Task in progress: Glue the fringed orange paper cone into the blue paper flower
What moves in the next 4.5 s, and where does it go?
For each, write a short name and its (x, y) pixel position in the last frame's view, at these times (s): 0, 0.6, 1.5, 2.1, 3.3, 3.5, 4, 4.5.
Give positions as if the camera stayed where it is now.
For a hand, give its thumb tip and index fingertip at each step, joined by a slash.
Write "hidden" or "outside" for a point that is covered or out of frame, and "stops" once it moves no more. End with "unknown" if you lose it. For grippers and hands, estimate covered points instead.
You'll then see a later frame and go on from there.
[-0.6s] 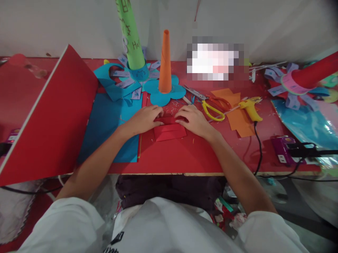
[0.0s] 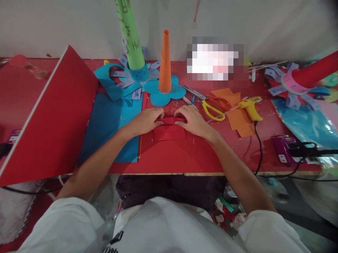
folded red paper: (170, 126) (173, 125) (174, 124) (176, 124) (175, 125) stops
left hand: (161, 122)/(160, 120) (167, 120)/(169, 117) (168, 122)/(175, 116) (172, 126)/(173, 118) (171, 126)/(168, 122) (170, 127)/(167, 119) (169, 123)/(170, 122) (170, 124)/(173, 118)

